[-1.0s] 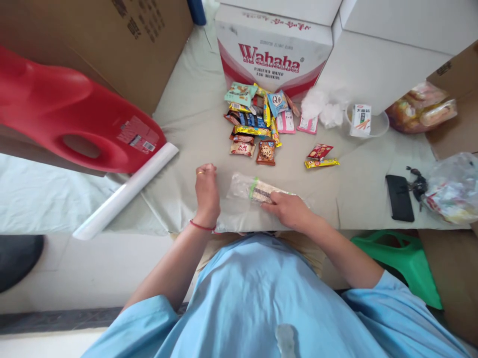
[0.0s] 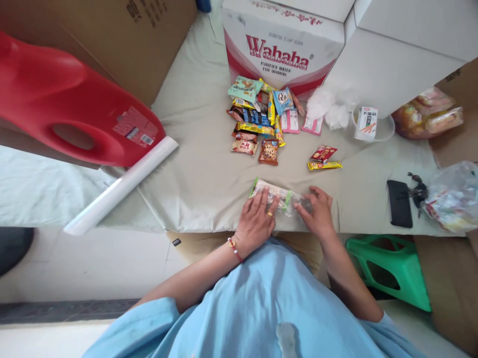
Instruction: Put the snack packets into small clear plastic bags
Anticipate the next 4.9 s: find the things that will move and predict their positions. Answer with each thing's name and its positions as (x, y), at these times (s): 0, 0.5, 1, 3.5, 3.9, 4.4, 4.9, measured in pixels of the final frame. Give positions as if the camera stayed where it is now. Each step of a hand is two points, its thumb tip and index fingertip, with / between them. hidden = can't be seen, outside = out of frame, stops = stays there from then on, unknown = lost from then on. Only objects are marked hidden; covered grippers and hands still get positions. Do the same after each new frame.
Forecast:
green and white snack packet: (273, 196) (273, 195) (261, 189) hidden (367, 120) (371, 120) (374, 120)
clear plastic wrap sheet: (285, 200) (285, 199) (263, 190) hidden (367, 120) (371, 120) (374, 120)
clear plastic wrap sheet: hidden hidden hidden hidden hidden (338, 116) (318, 172)
left hand: (271, 217)/(277, 195) (272, 217)/(279, 196) (263, 226)/(273, 205) (210, 204)/(214, 195) (211, 204)/(213, 197) (211, 204)/(212, 198) (254, 195)/(257, 199)
right hand: (298, 203)/(302, 198) (295, 197)/(296, 200) (268, 195)/(267, 192) unknown

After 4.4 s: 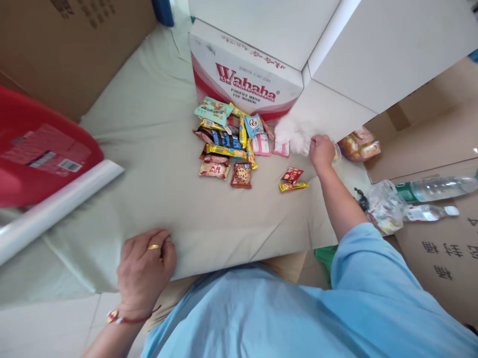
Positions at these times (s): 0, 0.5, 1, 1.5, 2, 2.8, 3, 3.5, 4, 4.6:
clear plastic wrap sheet: (302, 143) (291, 197) (254, 221) (260, 212) (257, 208) (247, 191) (245, 190) (247, 201) (259, 201) (260, 202)
left hand: (173, 242)/(175, 235) (229, 229)/(232, 231) (254, 226)/(247, 226) (241, 221)/(234, 210) (246, 212)/(249, 214) (231, 183)/(227, 186) (229, 181)/(224, 182) (224, 176)/(225, 190) (230, 192)/(230, 191) (231, 187)/(231, 197)
right hand: (313, 143)/(310, 142) (297, 200)/(302, 198) (262, 225)/(265, 215) (277, 212)/(279, 214) (262, 210)/(260, 206) (263, 198)/(266, 193) (252, 198)/(257, 194) (270, 191)/(275, 196) (283, 196)/(285, 191) (298, 181)/(297, 182)

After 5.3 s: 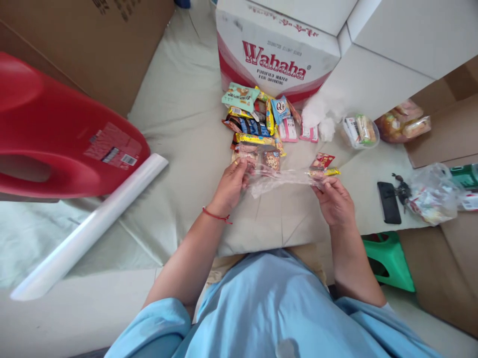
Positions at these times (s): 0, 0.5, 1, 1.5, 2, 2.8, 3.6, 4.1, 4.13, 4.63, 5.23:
clear plastic wrap sheet: (282, 181) (292, 197) (286, 204) (287, 209) (275, 220) (300, 196) (298, 206) (285, 216) stops
left hand: (249, 156)/(253, 166) (253, 165)/(257, 171) (258, 197)/(257, 207) (251, 180)/(257, 206) (265, 214)/(252, 209) (286, 203)/(287, 197) (258, 202)/(264, 201) (257, 216)/(255, 189) stops
right hand: (325, 183)/(325, 183) (333, 199)/(331, 199) (326, 198)/(322, 200) (330, 208)/(328, 206) (267, 192)/(258, 179) unknown

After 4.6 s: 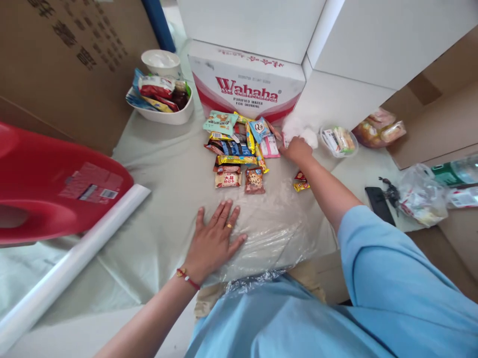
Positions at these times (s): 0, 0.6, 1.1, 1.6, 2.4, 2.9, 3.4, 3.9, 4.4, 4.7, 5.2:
clear plastic wrap sheet: (269, 234) (269, 234) (269, 234) (269, 234) (269, 234) (269, 234) (269, 234) (264, 224) (252, 219) (262, 218) (260, 220)
pink snack packets: (273, 147) (271, 143) (276, 158) (284, 156) (260, 223) (265, 232) (275, 229) stops
left hand: (243, 233)/(241, 207) (243, 234)/(241, 208) (243, 233)/(240, 209) (246, 236)/(240, 207) (242, 232)/(237, 206) (239, 234)/(236, 207) (225, 282)/(240, 270) (222, 227)/(221, 232) (227, 246)/(235, 233) (260, 227)/(269, 218) (258, 231)/(268, 219)
right hand: (280, 147)/(293, 141) (268, 149)/(278, 146) (278, 167)/(283, 150) (286, 169)/(289, 146) (262, 231)/(252, 210) (267, 236)/(256, 214) (301, 260)/(294, 252) (296, 206)/(293, 207) (268, 220)/(261, 216) (264, 188)/(265, 171) (269, 211)/(263, 212)

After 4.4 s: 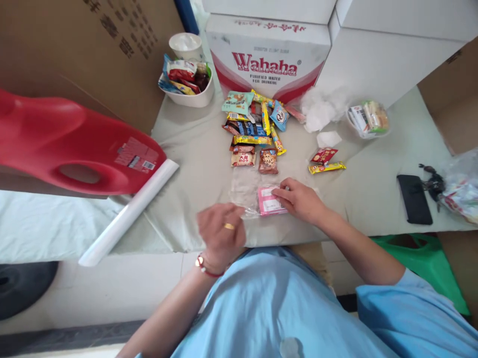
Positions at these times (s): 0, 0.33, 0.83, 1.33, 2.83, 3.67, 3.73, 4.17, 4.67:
clear plastic wrap sheet: (261, 194) (272, 195) (269, 196) (273, 204) (275, 201) (262, 186) (262, 186) (267, 187) (295, 159)
pink snack packets: (272, 199) (272, 199) (272, 199) (277, 206) (275, 202) (258, 187) (258, 187) (266, 186) (296, 157)
left hand: (238, 215)/(245, 205) (271, 205)/(280, 197) (269, 208)/(279, 199) (217, 190)/(228, 185) (278, 219)/(285, 203) (248, 208)/(244, 196) (257, 207)/(247, 188) (278, 196)/(269, 180) (221, 211)/(222, 205)
right hand: (278, 199)/(273, 195) (278, 168)/(280, 151) (280, 190)/(274, 191) (284, 210)/(268, 208) (283, 192)/(284, 195) (276, 191)/(276, 185) (278, 183)/(279, 185) (278, 192)/(274, 183) unknown

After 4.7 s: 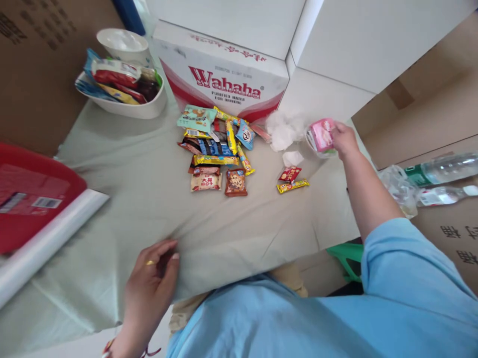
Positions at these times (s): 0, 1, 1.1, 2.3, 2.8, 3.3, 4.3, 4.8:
clear plastic wrap sheet: (267, 191) (311, 140) stops
pink snack packets: (266, 192) (311, 140) stops
clear plastic wrap sheet: (293, 158) (293, 158) (292, 158) (254, 203) (263, 223) (245, 202) (242, 206) (220, 191)
left hand: (177, 253)/(179, 244) (186, 257)/(193, 251) (185, 257)/(193, 252) (228, 200)/(227, 202) (246, 230)/(251, 197) (223, 199)/(227, 204) (200, 181)/(206, 189) (195, 181)/(208, 191)

